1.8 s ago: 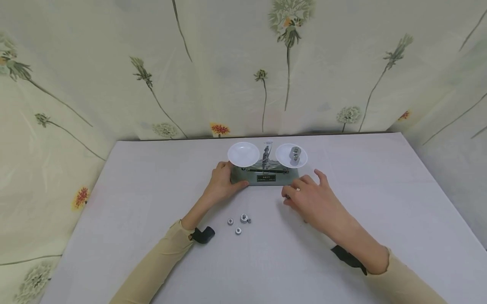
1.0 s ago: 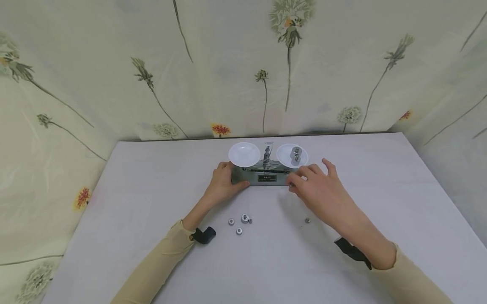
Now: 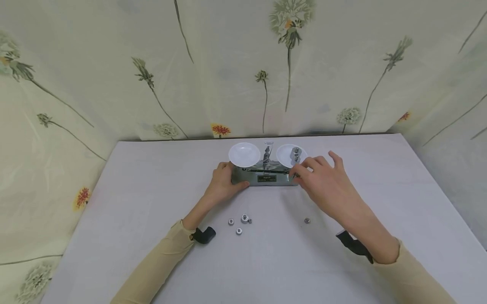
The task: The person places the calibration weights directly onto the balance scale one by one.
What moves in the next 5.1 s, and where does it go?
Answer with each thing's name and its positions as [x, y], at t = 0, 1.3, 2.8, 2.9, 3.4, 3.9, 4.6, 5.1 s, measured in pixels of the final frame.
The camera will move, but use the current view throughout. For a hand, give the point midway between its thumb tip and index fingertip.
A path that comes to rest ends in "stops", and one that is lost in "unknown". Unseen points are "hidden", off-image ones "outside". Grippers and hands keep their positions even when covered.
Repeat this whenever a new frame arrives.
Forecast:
medium silver calibration weight: [295, 176] [297, 166] [292, 159] [292, 159] [290, 157] stops
right hand: [304, 179] [306, 169] [303, 164] [303, 164] [302, 164] [303, 164] [307, 170] [308, 182]

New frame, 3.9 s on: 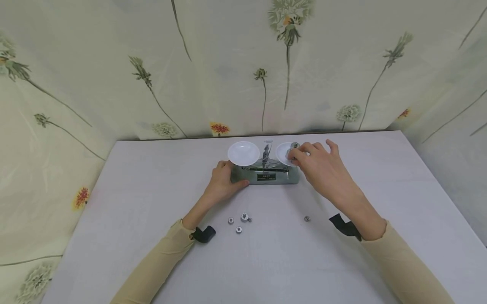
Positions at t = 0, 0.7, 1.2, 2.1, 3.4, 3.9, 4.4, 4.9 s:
right hand: [302, 162] [306, 168] [307, 180] [309, 197] [311, 215] [310, 216] [310, 214] [309, 211]

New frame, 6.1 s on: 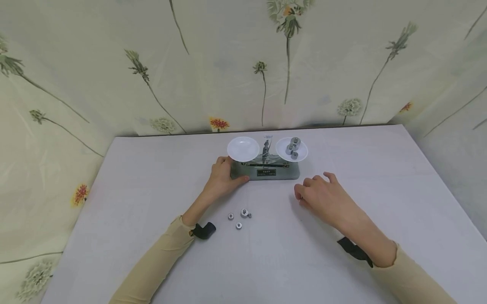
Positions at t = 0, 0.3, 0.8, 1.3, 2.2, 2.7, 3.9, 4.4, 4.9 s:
small silver calibration weight: hidden hidden [301, 189] hidden hidden hidden [300, 155] [299, 152] [299, 150]
right hand: [309, 200] [309, 197] [309, 193] [308, 189] [308, 179] [311, 169] [311, 156] stops

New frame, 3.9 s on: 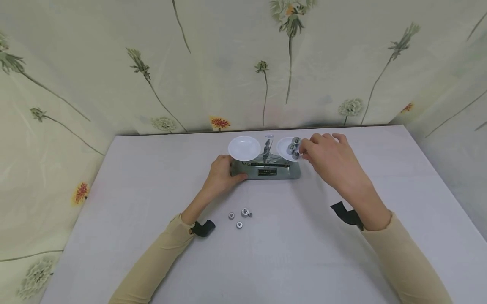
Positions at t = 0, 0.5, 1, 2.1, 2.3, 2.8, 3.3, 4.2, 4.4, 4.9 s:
left hand: [253, 166] [252, 166] [253, 166] [253, 166] [253, 166] [253, 165] [251, 163] [239, 161] [241, 167] [245, 176]
right hand: [312, 155] [311, 152] [311, 152] [311, 152] [312, 151] [313, 148] [311, 149] [303, 165] [300, 164] [299, 167]

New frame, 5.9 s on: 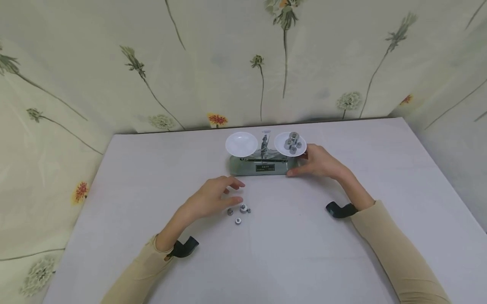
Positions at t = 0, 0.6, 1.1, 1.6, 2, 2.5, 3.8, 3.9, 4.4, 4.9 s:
large silver calibration weight: [243, 209] [243, 209] [243, 209] [244, 207] [243, 207] [242, 201] [235, 173] [235, 171] [235, 161] [236, 154]
left hand: [252, 192] [257, 204] [258, 207] [257, 209] [256, 209] [256, 204] [250, 177] [250, 175] [250, 164] [251, 157]

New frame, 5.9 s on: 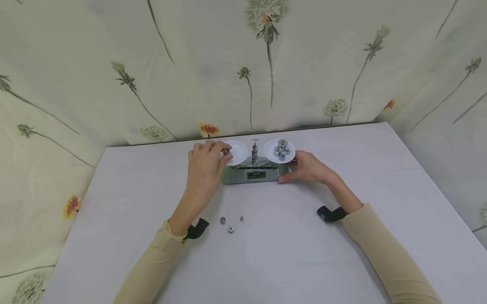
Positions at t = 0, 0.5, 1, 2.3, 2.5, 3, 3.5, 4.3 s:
left hand: [241, 153] [242, 152] [243, 154] [251, 167] [252, 171] [257, 182] [257, 188] [259, 201]

